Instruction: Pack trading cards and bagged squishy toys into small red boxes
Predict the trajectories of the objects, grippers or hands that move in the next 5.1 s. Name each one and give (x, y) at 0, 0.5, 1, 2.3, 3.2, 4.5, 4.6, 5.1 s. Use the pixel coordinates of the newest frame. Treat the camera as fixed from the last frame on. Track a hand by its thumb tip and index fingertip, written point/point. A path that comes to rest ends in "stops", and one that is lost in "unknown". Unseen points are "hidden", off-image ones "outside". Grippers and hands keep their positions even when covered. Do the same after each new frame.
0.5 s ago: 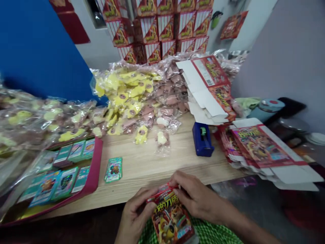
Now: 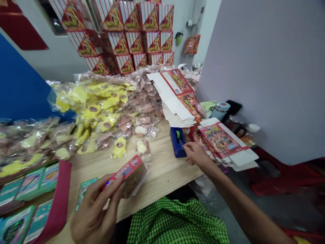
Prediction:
small red printed box: (129, 178) (131, 176) (125, 181) (135, 193) (130, 172) (124, 185) stops
bagged brown and cream squishy toy: (143, 148) (143, 148) (143, 148) (138, 147) (162, 150) hidden hidden hidden
left hand: (113, 188)/(117, 177) (124, 186)/(128, 177) (124, 190)/(128, 182) (124, 202)/(123, 195) (135, 188)/(122, 163) (62, 193)/(70, 185) outside/(12, 224) (31, 239)/(50, 218)
right hand: (185, 146)/(183, 148) (185, 154)/(188, 160) (132, 183)/(130, 156) (135, 147)/(133, 143) (164, 140)/(162, 145) (114, 186)/(118, 187) (98, 205)/(97, 198) (94, 201)/(88, 204)

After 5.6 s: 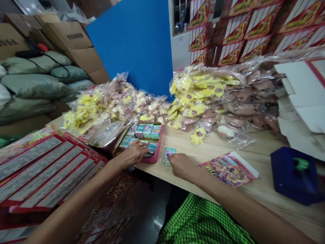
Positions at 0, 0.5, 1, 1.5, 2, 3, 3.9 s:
small red printed box: (229, 170) (229, 170) (229, 170) (229, 170) (250, 167) (249, 161) (246, 163)
green-bordered trading card: (169, 155) (169, 155) (176, 144) (207, 145) (256, 149) hidden hidden
colorful trading card: hidden hidden (133, 137) (200, 144) (251, 152) hidden hidden
left hand: (145, 151)/(148, 156) (145, 152)/(145, 156) (144, 141)/(144, 141) (200, 144)/(195, 150) (235, 181)/(227, 147) (210, 149)/(204, 141) (224, 175)/(232, 166)
right hand: (176, 164)/(171, 164) (175, 165)/(170, 163) (181, 152)/(175, 150) (213, 150)/(207, 151) (272, 154)/(262, 142) (248, 159)/(246, 147) (261, 178)/(247, 174)

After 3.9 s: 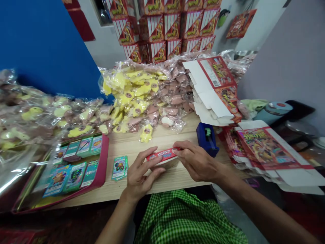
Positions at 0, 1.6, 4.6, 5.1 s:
small red printed box: (162, 157) (182, 149) hidden hidden
red and white display carton: (213, 88) (213, 88) (218, 85) (209, 83)
left hand: (162, 168)/(163, 158) (170, 157)/(175, 150) (161, 173)/(163, 166) (151, 154)/(153, 147)
right hand: (184, 158)/(175, 159) (215, 154)/(220, 160) (213, 117)/(220, 102) (230, 103)/(218, 94)

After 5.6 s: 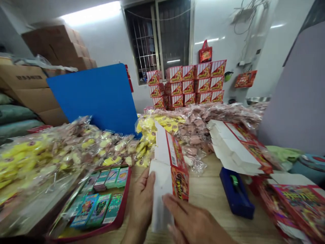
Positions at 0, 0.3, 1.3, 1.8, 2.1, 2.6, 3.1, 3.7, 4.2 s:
red and white display carton: (169, 173) (174, 189) (175, 194) (178, 178) (195, 191) (180, 212) outside outside outside
left hand: (159, 170)/(159, 164) (156, 181)/(162, 177) (137, 164)/(135, 157) (183, 201)/(169, 173) (167, 199)/(163, 187) (152, 207)/(154, 202) outside/(165, 221) outside/(155, 212) (167, 224)/(175, 213)
right hand: (175, 220)/(163, 198) (189, 163)/(173, 147) (203, 174)/(200, 176) (204, 190)/(203, 197) (207, 200)/(219, 210) (209, 187)/(207, 193) (237, 224)/(238, 190) outside/(218, 214) (220, 232)/(203, 218)

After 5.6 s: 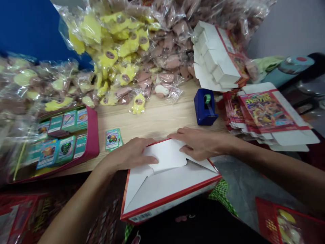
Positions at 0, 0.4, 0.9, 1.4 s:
red and white display carton: (170, 178) (177, 197) (175, 218) (166, 129)
left hand: (157, 160)/(161, 150) (146, 159)/(158, 141) (161, 184)/(165, 158) (132, 150)/(133, 134)
right hand: (182, 149)/(168, 141) (188, 139)/(180, 142) (186, 174)/(174, 151) (245, 147)/(209, 139)

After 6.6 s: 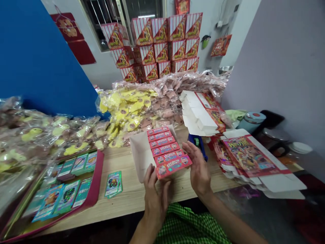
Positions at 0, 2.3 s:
right hand: (195, 153)/(186, 142) (183, 139)/(181, 133)

